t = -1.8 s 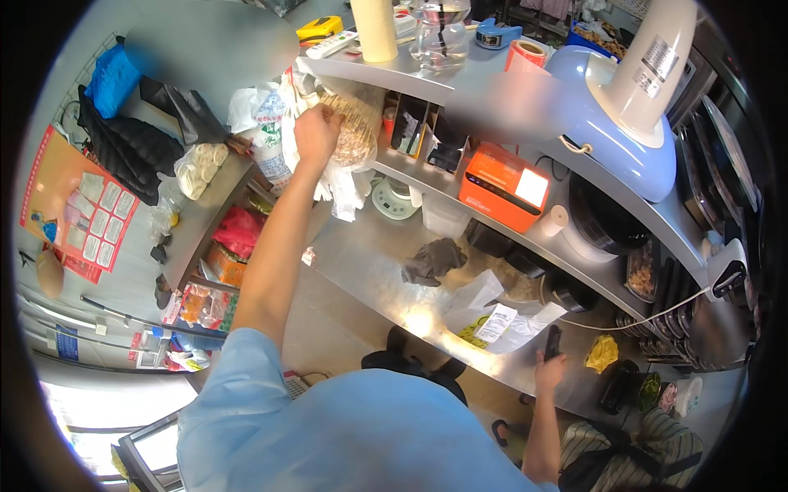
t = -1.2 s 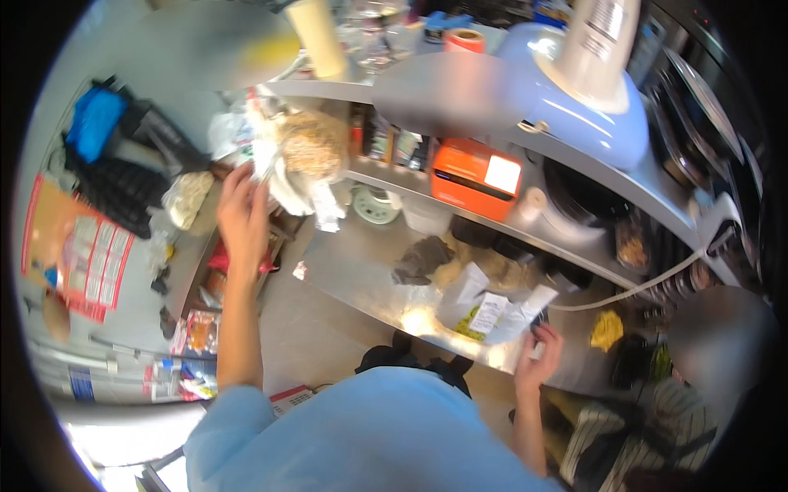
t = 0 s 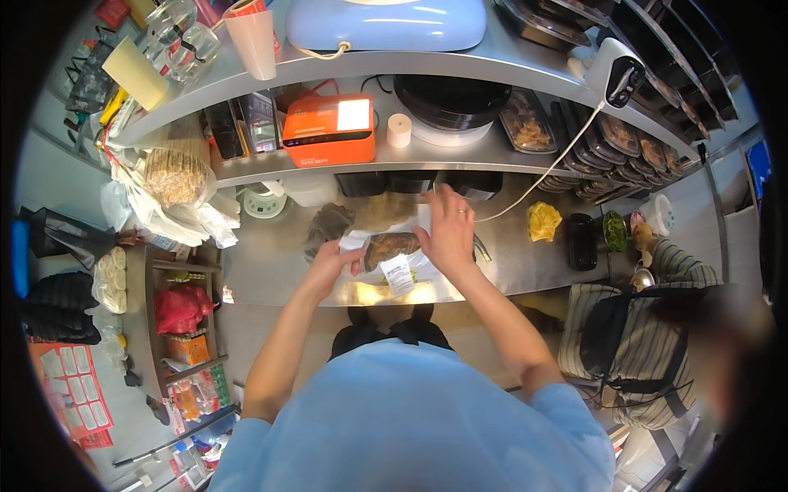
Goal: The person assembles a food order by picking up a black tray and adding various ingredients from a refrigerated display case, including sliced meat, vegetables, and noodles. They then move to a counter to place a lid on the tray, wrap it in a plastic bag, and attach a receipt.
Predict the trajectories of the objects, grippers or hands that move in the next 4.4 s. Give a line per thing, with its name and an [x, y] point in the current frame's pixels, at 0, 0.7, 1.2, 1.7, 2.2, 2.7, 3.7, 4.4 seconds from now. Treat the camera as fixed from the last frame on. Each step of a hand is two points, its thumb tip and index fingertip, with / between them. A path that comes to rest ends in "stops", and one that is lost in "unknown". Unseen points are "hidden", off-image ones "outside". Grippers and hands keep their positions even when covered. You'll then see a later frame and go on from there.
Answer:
white plastic takeout bag with yellow print and receipt: [392, 255] [397, 253] [392, 258] [403, 257] [386, 256] [371, 249] [338, 253] [338, 253]
roll of red seal stickers: [252, 34] [252, 34] [252, 34] [252, 34] [252, 34] [252, 34] [275, 28] [270, 30]
left hand: [357, 250]/[362, 244] [346, 253]/[355, 224] [361, 245]/[369, 227] [371, 234]/[374, 229] [343, 245]/[344, 241] [336, 224]/[337, 228] [268, 10]/outside [261, 7]/outside
right hand: [420, 223]/[430, 214] [445, 242]/[438, 236] [398, 277]/[401, 283] [426, 243]/[429, 242] [425, 236]/[421, 232] [390, 204]/[389, 214] [292, 14]/[275, 5] [271, 28]/[266, 26]

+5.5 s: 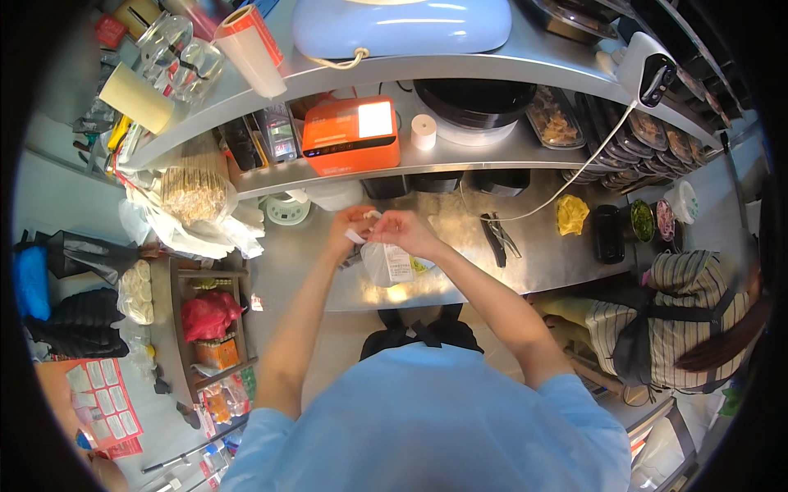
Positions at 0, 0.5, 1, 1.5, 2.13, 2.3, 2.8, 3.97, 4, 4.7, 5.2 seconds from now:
white plastic takeout bag with yellow print and receipt: [393, 258] [397, 254] [402, 255] [393, 255] [543, 403] [559, 469] hidden hidden hidden hidden hidden
red seal sticker: [368, 230] [384, 230] [386, 228] [481, 304] [592, 395] [601, 470] hidden hidden hidden hidden hidden
left hand: [372, 220]/[373, 211] [375, 215]/[374, 207] [372, 221]/[371, 212] [363, 257]/[365, 256] [581, 336]/[583, 341] [609, 413]/[604, 418] outside outside outside outside [573, 484]/[568, 482]
right hand: [373, 237]/[376, 233] [385, 232]/[396, 225] [376, 234]/[383, 224] [428, 234]/[431, 230] [534, 440]/[554, 420] outside/[548, 481] unknown

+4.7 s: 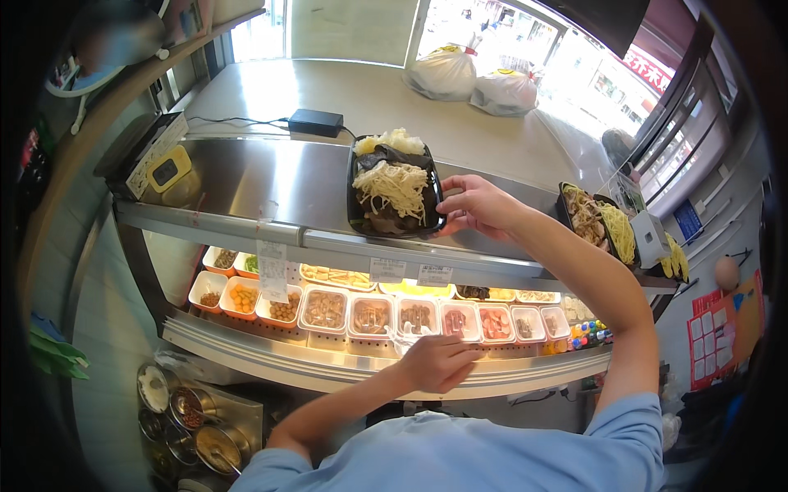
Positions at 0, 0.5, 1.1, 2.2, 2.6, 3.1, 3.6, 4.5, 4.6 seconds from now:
black tray of enoki mushrooms and vegetables: [394, 187] [329, 175] stops
long paper order receipt: [388, 268] [388, 268] [388, 268] [375, 326] [330, 318] [326, 311] [332, 262] stops
paper order receipt: [435, 274] [435, 274] [435, 274] [435, 274] [435, 274] [435, 274] [431, 294] [421, 323] [417, 322]
left hand: [467, 362]/[473, 356] [387, 374]/[389, 372] [377, 312]/[359, 284] [379, 378]/[394, 351] [340, 372]/[352, 353] [331, 366]/[344, 358] [332, 369]/[334, 350] [416, 369]/[429, 356] [413, 367]/[425, 355]
right hand: [439, 205]/[432, 194] [384, 193]/[386, 178] [492, 355]/[495, 343] [403, 290]/[401, 278] [361, 290]/[359, 275] [405, 319]/[415, 318] [429, 322]/[426, 309] [433, 308]/[435, 287] [426, 308]/[428, 286]

